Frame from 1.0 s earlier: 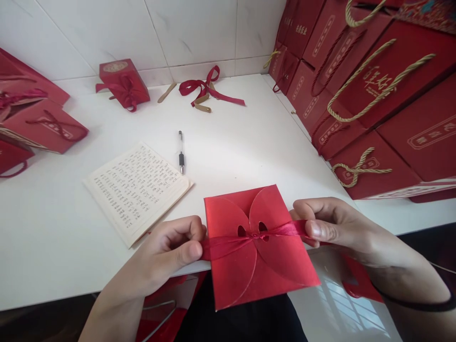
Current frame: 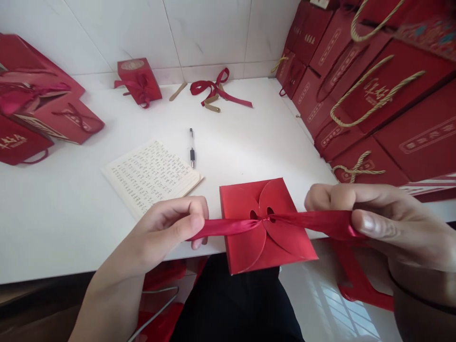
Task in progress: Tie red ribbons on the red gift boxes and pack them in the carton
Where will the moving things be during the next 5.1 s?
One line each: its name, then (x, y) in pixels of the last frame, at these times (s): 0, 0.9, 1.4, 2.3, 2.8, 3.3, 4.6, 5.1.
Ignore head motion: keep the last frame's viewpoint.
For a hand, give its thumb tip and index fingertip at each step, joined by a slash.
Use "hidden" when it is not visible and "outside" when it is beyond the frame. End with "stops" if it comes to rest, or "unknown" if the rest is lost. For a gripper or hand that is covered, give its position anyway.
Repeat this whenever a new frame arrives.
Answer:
red petal-top gift box: (265, 226) (228, 297) (223, 302) (230, 270) (230, 279) (226, 278) (223, 297) (228, 279)
red satin ribbon: (264, 220) (211, 241) (212, 245) (215, 224) (224, 232) (226, 238) (217, 265) (217, 248)
left hand: (208, 214)/(188, 240) (160, 259)/(188, 254) unknown
right hand: (348, 212)/(347, 237) (230, 229)/(215, 223) (222, 230)/(215, 230) (225, 236)/(228, 224) (229, 232)/(226, 222) (234, 247)/(235, 246) (280, 268)/(276, 254) (235, 227)/(263, 251)

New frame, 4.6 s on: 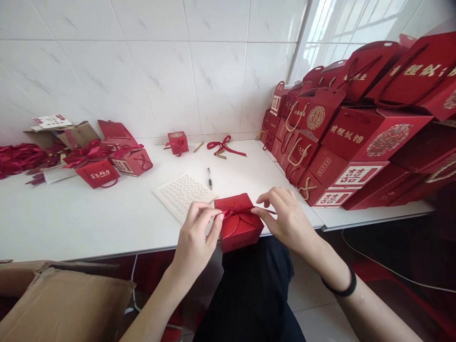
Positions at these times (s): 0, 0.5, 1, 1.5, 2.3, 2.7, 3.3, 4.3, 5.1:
red petal-top gift box: (238, 223) (239, 223) (238, 222) (239, 215) (243, 211) (244, 208) (245, 200) (250, 209) (253, 207)
red satin ribbon: (235, 212) (234, 211) (236, 212) (238, 211) (244, 216) (244, 214) (244, 198) (249, 202) (252, 204)
left hand: (219, 215)/(222, 216) (227, 222)/(224, 231) (223, 219)/(218, 229) (222, 212)/(220, 229) (221, 212)/(219, 229) (230, 218)/(224, 215) (233, 206)/(221, 190) (237, 193)/(247, 197) (246, 199)/(249, 203)
right hand: (257, 203)/(259, 210) (241, 200)/(255, 216) (248, 208)/(260, 220) (251, 206)/(261, 221) (262, 205)/(275, 222) (266, 210)/(274, 228) unknown

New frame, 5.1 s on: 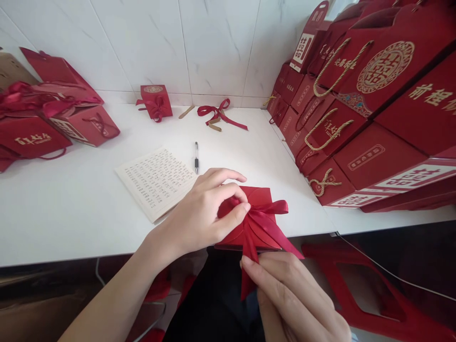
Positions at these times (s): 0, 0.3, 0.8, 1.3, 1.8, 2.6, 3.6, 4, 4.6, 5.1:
red petal-top gift box: (251, 219) (255, 218) (249, 217) (247, 218) (246, 218) (248, 219) (240, 216) (247, 217) stops
red satin ribbon: (251, 213) (252, 213) (246, 208) (244, 210) (243, 209) (246, 210) (236, 211) (243, 209) stops
left hand: (242, 204)/(245, 209) (245, 208)/(243, 213) (227, 189)/(228, 184) (215, 208)/(218, 208) (221, 198)/(206, 214) (214, 197)/(202, 223) (228, 200)/(230, 195) (218, 194)/(215, 195) (226, 190)/(217, 204) (213, 193)/(209, 195)
right hand: (264, 271)/(244, 271) (242, 273)/(234, 266) (318, 261)/(284, 259) (271, 191)/(285, 218) (271, 190)/(275, 213) (275, 191)/(282, 217) (245, 245)/(231, 240) (288, 254)/(273, 226) (274, 195)/(281, 220) (277, 198)/(284, 223)

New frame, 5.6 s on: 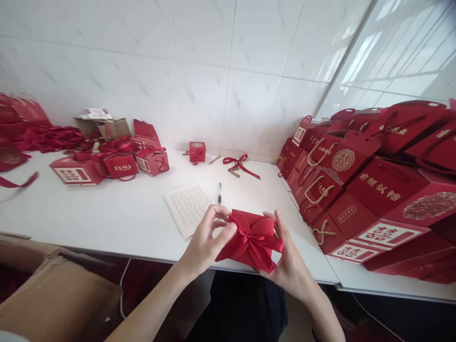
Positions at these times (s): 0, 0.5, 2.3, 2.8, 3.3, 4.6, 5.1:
red petal-top gift box: (251, 239) (226, 255) hidden hidden hidden hidden hidden
red satin ribbon: (249, 238) (214, 309) hidden hidden hidden hidden hidden
black and clear pen: (219, 194) (219, 194) (219, 194) (219, 194) (221, 196) (239, 207) (238, 206)
left hand: (237, 223)/(232, 216) (156, 316)/outside unknown
right hand: (255, 256)/(278, 211) (229, 277)/(279, 243) unknown

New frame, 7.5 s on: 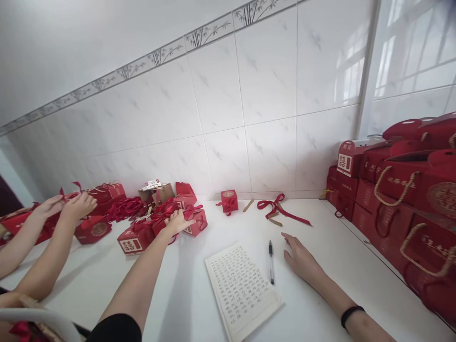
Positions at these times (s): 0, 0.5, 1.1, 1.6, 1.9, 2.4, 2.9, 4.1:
red gift box with bow and cord handles: (195, 220) (260, 218) (324, 222) (302, 256) (310, 257) (316, 272) (321, 276) (315, 273)
left hand: (194, 220)/(185, 209) (256, 236)/(251, 201) (273, 225)/(275, 230) (301, 256)/(289, 234) (289, 237)/(286, 229) (313, 250)/(313, 242) (312, 253)/(316, 246) (296, 244)/(292, 261)
right hand: (288, 249)/(281, 234) (279, 250)/(287, 222) (330, 246)/(343, 211) (322, 251)/(312, 235) (327, 230)/(323, 238) (323, 244)/(324, 251) (332, 242)/(341, 259) (323, 246)/(344, 262)

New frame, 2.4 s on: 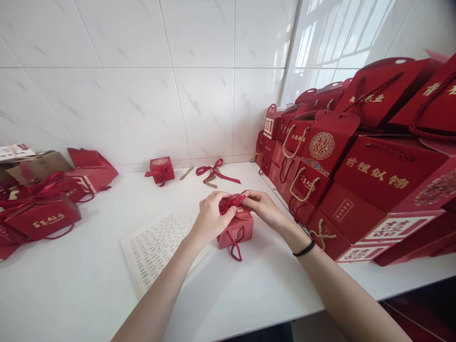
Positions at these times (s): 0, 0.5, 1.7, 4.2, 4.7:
left hand: (233, 206)/(234, 199) (232, 208)/(235, 202) (218, 204)/(214, 221) unknown
right hand: (240, 198)/(240, 205) (245, 195)/(252, 208) (240, 200)/(255, 210) unknown

